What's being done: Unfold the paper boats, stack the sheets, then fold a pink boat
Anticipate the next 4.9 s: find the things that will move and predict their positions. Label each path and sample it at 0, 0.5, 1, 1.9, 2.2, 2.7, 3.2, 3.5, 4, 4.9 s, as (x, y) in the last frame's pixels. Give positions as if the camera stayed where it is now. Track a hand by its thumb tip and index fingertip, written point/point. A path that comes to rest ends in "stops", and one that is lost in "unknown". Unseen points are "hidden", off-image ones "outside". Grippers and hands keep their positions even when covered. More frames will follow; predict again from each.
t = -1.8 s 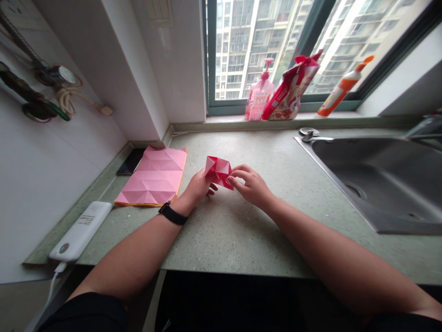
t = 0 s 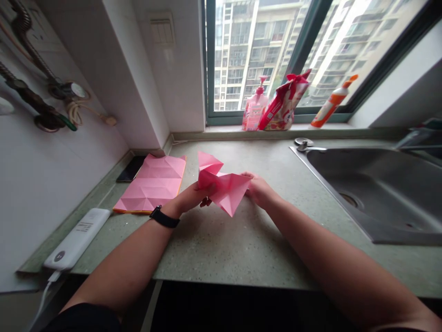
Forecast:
pink origami paper sheet: (221, 185) (227, 197) (222, 192) (223, 172) (223, 185) (228, 167) (235, 165) (237, 173) (235, 187) (235, 186)
left hand: (220, 185)/(211, 200) (223, 190)/(220, 192) (209, 167)/(221, 175) (215, 180)/(222, 179) (211, 177)/(217, 178) (203, 168)/(201, 170) (209, 187)/(205, 188) (200, 178)/(199, 183) (200, 182)/(195, 178) (200, 182)/(203, 171)
right hand: (235, 178)/(238, 178) (231, 183)/(228, 178) (229, 180)/(227, 178) (238, 171)/(235, 169) (232, 176)/(229, 173) (256, 160)/(257, 160) (259, 158)/(261, 159) (260, 163)/(263, 163) (253, 170)/(255, 170) (253, 172)/(254, 171)

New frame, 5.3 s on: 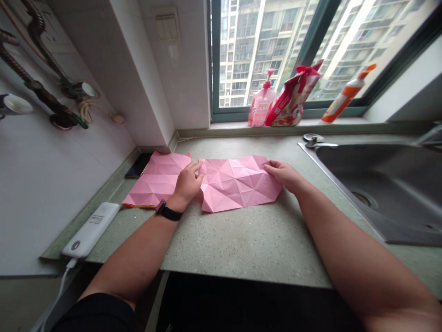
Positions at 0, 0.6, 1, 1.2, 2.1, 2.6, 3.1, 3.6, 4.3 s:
pink origami paper sheet: (240, 183) (242, 186) (241, 189) (242, 188) (243, 190) (242, 192) (242, 192) (243, 192) (237, 193)
left hand: (202, 177)/(207, 164) (205, 182)/(206, 163) (227, 205)/(226, 187) (229, 215)/(226, 184) (229, 221)/(226, 186) unknown
right hand: (259, 168)/(260, 169) (265, 167)/(265, 163) (235, 182)/(229, 176) (227, 192)/(222, 181) (261, 165)/(263, 165) (260, 163)/(258, 164) (258, 163)/(257, 165) (269, 159)/(266, 159) (245, 182)/(246, 170)

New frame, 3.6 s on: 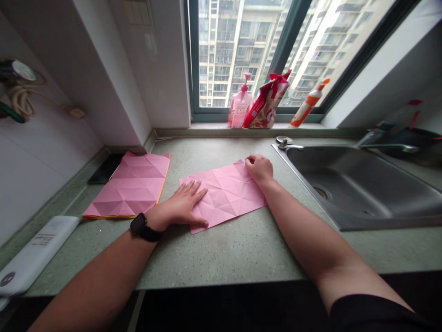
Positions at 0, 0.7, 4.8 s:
right hand: (247, 160)/(245, 160) (225, 183)/(226, 171) (254, 170)/(254, 162)

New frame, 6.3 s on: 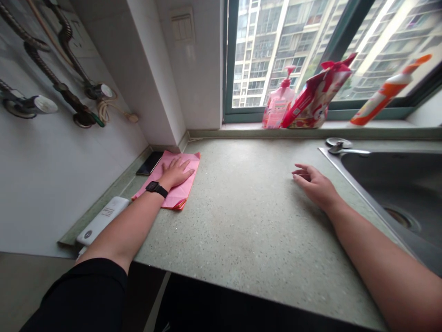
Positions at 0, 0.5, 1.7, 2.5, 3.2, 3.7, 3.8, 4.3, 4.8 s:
left hand: (194, 170)/(190, 161) (196, 173)/(191, 161) (192, 173)/(189, 175) (193, 195)/(193, 187) (186, 201)/(186, 185) (190, 196)/(192, 179) (198, 189)/(200, 172) (229, 185)/(235, 187) (227, 176)/(226, 186)
right hand: (292, 176)/(292, 167) (294, 177)/(293, 169) (294, 178)/(291, 172) (293, 178)/(290, 173) (291, 179)/(287, 174) (291, 179)/(287, 175) (292, 178)/(287, 174) (297, 179)/(290, 177) (247, 177)/(246, 182)

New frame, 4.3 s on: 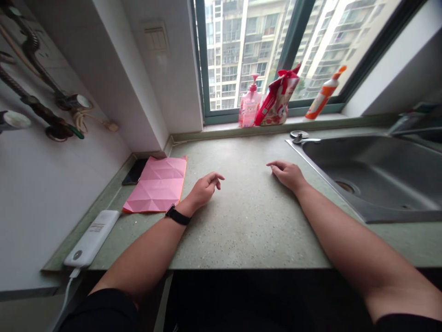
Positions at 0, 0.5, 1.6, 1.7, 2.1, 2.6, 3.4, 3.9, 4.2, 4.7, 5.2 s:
pink origami paper sheet: (158, 184) (158, 184) (158, 184) (158, 184) (158, 184) (158, 184) (158, 184) (158, 184) (159, 183) (161, 180) (208, 177)
left hand: (218, 181)/(223, 182) (215, 173)/(215, 182) (213, 171)/(214, 178) (213, 170)/(213, 178) (209, 166)/(206, 184) (216, 172)/(214, 184) (193, 158)/(195, 169) (175, 209)/(169, 206) (177, 210)/(169, 208) (168, 193)/(166, 196) (230, 189)/(232, 192)
right hand: (272, 168)/(267, 168) (233, 171)/(232, 176) (223, 179)/(226, 188) (224, 178)/(227, 187) (224, 179)/(227, 186) (223, 188)/(223, 191) (223, 187)/(224, 190) (224, 188)/(224, 191) (224, 188)/(224, 191) (224, 188)/(224, 191) (239, 164)/(239, 160)

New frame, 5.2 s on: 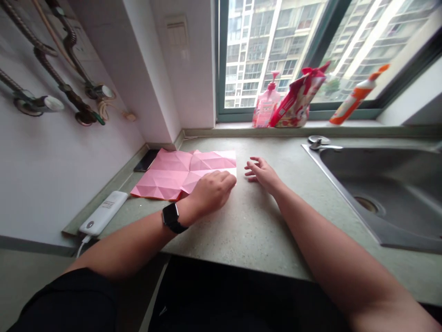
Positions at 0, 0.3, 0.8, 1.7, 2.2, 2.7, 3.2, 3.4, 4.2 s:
pink origami paper sheet: (210, 172) (239, 181) (238, 183) (233, 179) stops
left hand: (230, 187)/(232, 189) (253, 203)/(260, 202) (235, 222)/(248, 213) (237, 240)/(251, 214) (239, 234)/(250, 211) (239, 232)/(248, 210) (232, 219)/(239, 195) (226, 215)/(234, 197) (208, 198)/(208, 202)
right hand: (245, 164)/(247, 160) (256, 164)/(257, 155) (238, 180)/(234, 179) (221, 168)/(219, 157) (251, 154)/(250, 146) (254, 162)/(262, 155) (241, 182)/(237, 174) stops

